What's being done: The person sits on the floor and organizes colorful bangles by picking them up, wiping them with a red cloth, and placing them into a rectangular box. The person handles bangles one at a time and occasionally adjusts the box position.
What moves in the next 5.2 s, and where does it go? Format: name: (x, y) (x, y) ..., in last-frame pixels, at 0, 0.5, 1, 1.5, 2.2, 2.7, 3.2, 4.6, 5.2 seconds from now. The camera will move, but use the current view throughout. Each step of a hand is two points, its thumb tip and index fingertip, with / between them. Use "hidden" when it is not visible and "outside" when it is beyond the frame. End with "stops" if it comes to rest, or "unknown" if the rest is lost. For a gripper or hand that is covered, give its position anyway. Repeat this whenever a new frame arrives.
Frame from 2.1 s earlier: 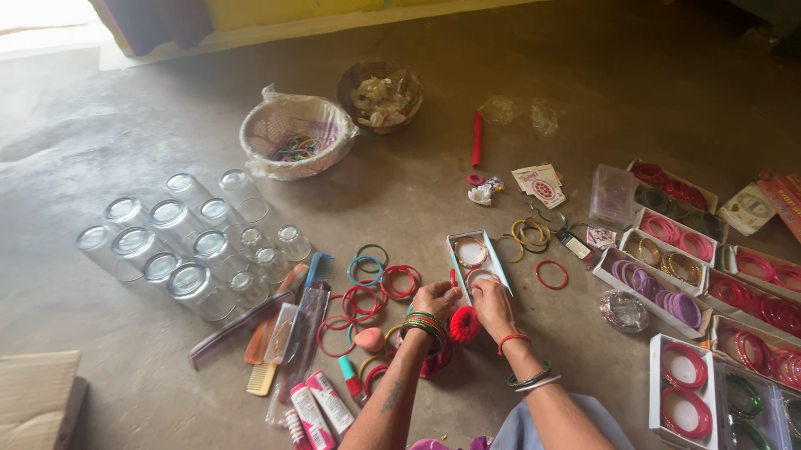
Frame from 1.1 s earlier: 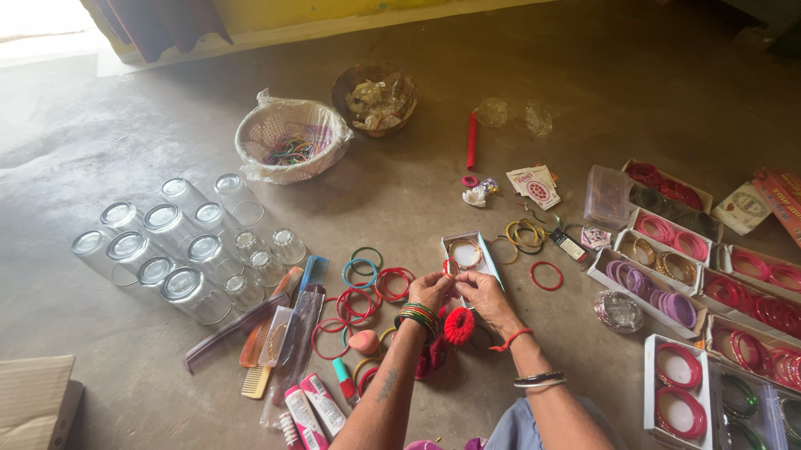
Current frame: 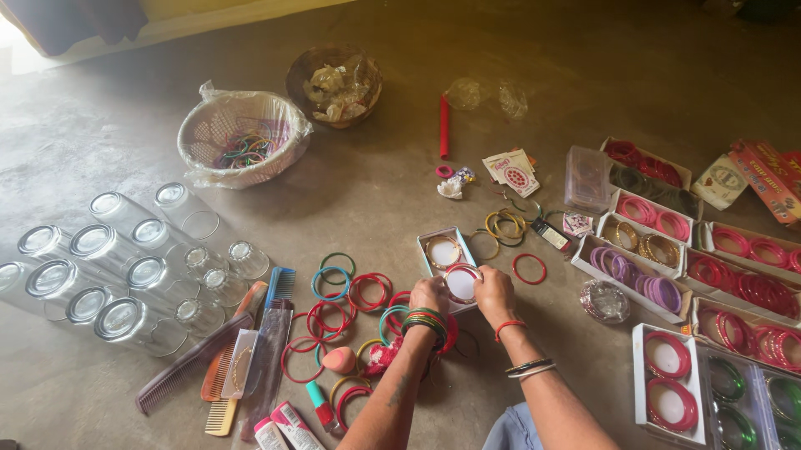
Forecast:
light blue rectangular bangle box: (451, 267) (453, 267) (424, 248) (404, 243) stops
red and white cloth: (390, 359) (390, 359) (390, 359) (390, 359) (390, 359) (413, 365) (429, 309) (398, 366) (397, 347)
red bangle: (462, 284) (459, 284) (432, 267) (414, 260) stops
gold bangles: (462, 285) (459, 286) (432, 269) (415, 261) stops
red bangle: hidden hidden hidden hidden hidden hidden (388, 295) (384, 317) (391, 327)
left hand: (443, 286)/(441, 276) (454, 301)/(452, 286) (428, 286)/(421, 282) (403, 274)/(398, 260) (365, 320)/(369, 309) (397, 317)/(401, 307) (385, 315)/(388, 306) (380, 330)/(385, 316) (396, 340)/(396, 332)
right hand: (479, 278)/(480, 274) (470, 280)/(477, 275) (449, 258)/(448, 247) (426, 259)/(422, 252) (388, 353)/(385, 319) (409, 352)/(405, 341) (435, 295)/(430, 289) (397, 329)/(386, 317) (403, 327)/(394, 323)

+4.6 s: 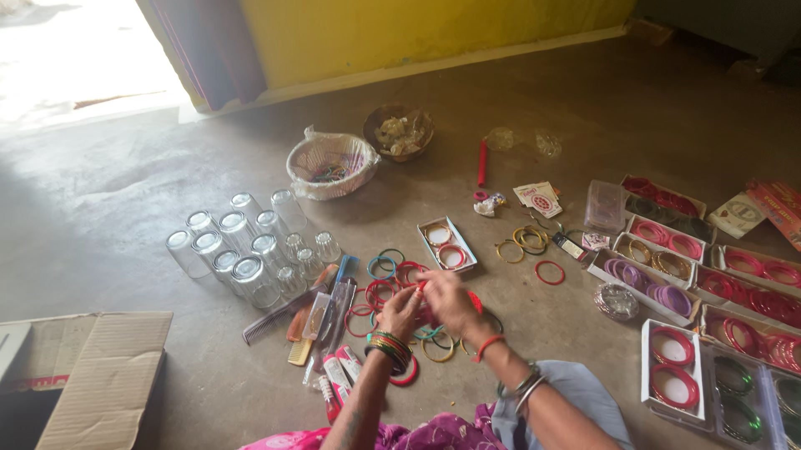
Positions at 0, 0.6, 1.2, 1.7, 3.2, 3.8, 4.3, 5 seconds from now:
red and white cloth: (429, 306) (431, 305) (437, 295) (433, 292) (454, 317) stops
gold bangles: (438, 234) (438, 234) (438, 234) (438, 234) (438, 234) (438, 231) (444, 218) (440, 232)
red bangle: (422, 286) (426, 293) (428, 281) (425, 277) (422, 256) (418, 242) (429, 231) (439, 231)
left hand: (418, 293)/(423, 287) (430, 301)/(430, 300) (429, 289)/(429, 288) (427, 285)/(435, 288) (409, 252)/(419, 256) (410, 242)/(412, 242) (419, 232)/(417, 231) (427, 236)/(424, 232)
right hand: (430, 281)/(423, 274) (436, 290)/(429, 287) (429, 281)/(420, 275) (434, 271)/(422, 266) (437, 296)/(435, 285) (437, 249)/(439, 245) (448, 229)/(450, 227) (441, 243)/(441, 240)

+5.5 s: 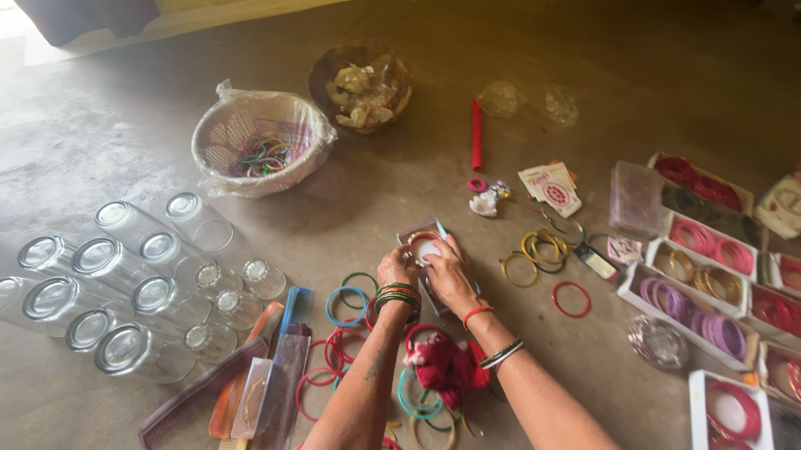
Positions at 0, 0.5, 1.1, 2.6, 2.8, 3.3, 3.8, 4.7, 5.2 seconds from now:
light blue rectangular bangle box: (434, 265) (428, 279) (437, 309) stops
red and white cloth: (446, 368) (455, 387) (427, 422) (418, 376) (439, 375) (424, 390) (441, 343) (424, 385) (386, 354)
red bangle: (425, 342) (425, 342) (425, 342) (411, 358) (424, 353) (413, 352) (429, 347) (416, 364) (447, 371)
left hand: (411, 257)/(407, 245) (448, 363)/(430, 330) (412, 423)/(414, 405) (414, 377)/(415, 361) (427, 390)/(420, 375) (424, 368)/(423, 343) (421, 373)/(428, 355) (393, 352)/(415, 346) (367, 349)/(373, 332)
right hand: (428, 268)/(425, 258) (431, 317)/(425, 306) (425, 413)/(420, 396) (436, 382)/(418, 366) (435, 359)/(422, 346) (422, 383)/(416, 365) (431, 327)/(423, 333) (423, 390)/(409, 371) (443, 357)/(434, 333)

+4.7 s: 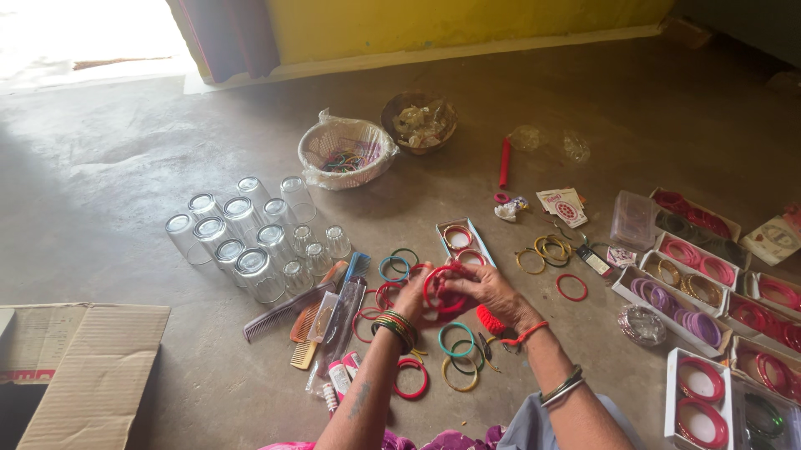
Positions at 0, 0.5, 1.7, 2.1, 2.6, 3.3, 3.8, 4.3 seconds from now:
red and white cloth: (448, 296) (422, 284) (447, 279) (441, 298) (440, 296) (442, 286) (429, 287) (433, 289)
red bangle: (443, 289) (464, 287) (452, 261) (442, 277) (441, 276) (445, 258) (436, 263) (437, 271)
left hand: (429, 268)/(444, 276) (410, 274)/(415, 266) (451, 279)/(457, 261) (440, 286)/(443, 277) (439, 280)/(440, 277) (423, 263)/(426, 253) (430, 273)/(430, 259) (436, 280)/(434, 263)
right hand: (447, 283)/(438, 278) (462, 266)/(457, 247) (455, 274)/(454, 278) (462, 269)/(454, 286) (457, 265)/(451, 285) (472, 246)/(467, 264) (463, 249)/(460, 271) (456, 261)/(457, 278)

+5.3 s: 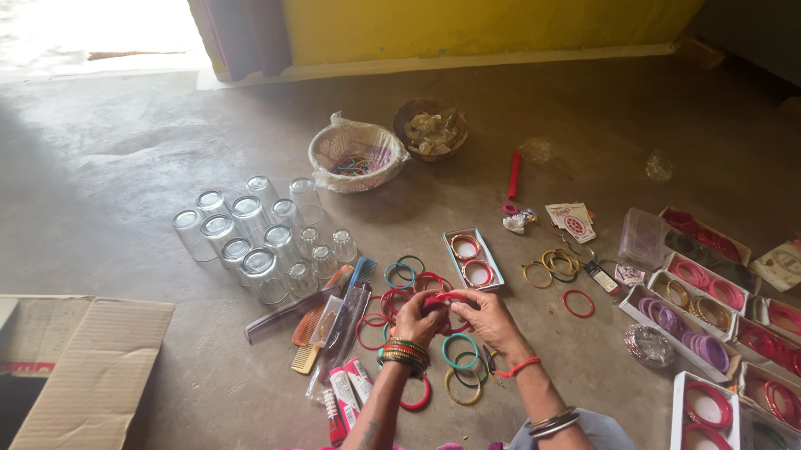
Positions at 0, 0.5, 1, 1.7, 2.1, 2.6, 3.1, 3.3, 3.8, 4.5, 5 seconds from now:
red and white cloth: (433, 307) (447, 322) (437, 314) (419, 305) (426, 303) (451, 304) (466, 299) (470, 290) (445, 333) (439, 312) (443, 309)
red bangle: (451, 299) (462, 310) (494, 275) (474, 273) stops
red bangle: (414, 391) (414, 391) (414, 391) (414, 391) (414, 391) (414, 391) (414, 391) (414, 391) (405, 373) (436, 333) (444, 330)
left hand: (438, 311)/(435, 295) (455, 313)/(447, 308) (465, 304)/(451, 291) (462, 292)/(460, 269) (450, 304)/(446, 282) (457, 312)/(447, 295) (433, 316)/(431, 294) (422, 315)/(425, 296) (421, 389)/(421, 383) (437, 329)/(439, 324) (442, 330)/(446, 321)
right hand: (454, 305)/(448, 296) (475, 312)/(470, 306) (499, 275)/(502, 273) (489, 269)/(492, 270) (485, 270)/(490, 266) (459, 297)/(451, 301) (476, 293)/(465, 284) (480, 287)/(469, 279) (452, 324)/(443, 316) (445, 302)/(445, 307) (453, 306)/(443, 300)

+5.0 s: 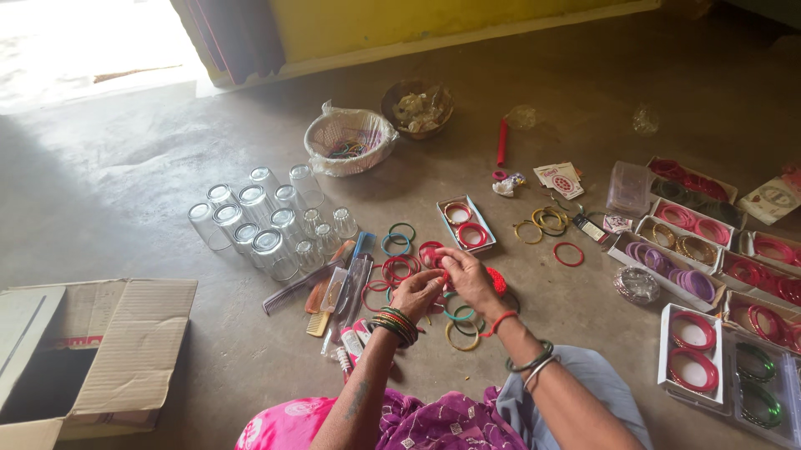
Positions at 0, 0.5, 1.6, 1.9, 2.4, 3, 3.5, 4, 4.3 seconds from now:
red and white cloth: (438, 262) (433, 248) (431, 252) (431, 244) (432, 252) (416, 234) (420, 247) (406, 244) (428, 251)
red bangle: (438, 278) (432, 267) (431, 257) (429, 258) (426, 249) (411, 235) (409, 238) (396, 255) (424, 255)
left hand: (439, 281)/(444, 275) (426, 270)/(433, 267) (424, 269)/(431, 263) (424, 266)/(432, 266) (416, 258)/(425, 253) (415, 250)/(416, 247) (403, 246)/(408, 237) (411, 262)/(395, 243) (423, 272)/(406, 245)
right hand: (446, 258)/(438, 255) (443, 262)/(430, 256) (434, 258)/(430, 255) (441, 257)/(434, 249) (431, 251)/(427, 253) (421, 235)/(416, 225) (422, 237)/(416, 230) (418, 249)/(405, 239) (431, 243)/(418, 240)

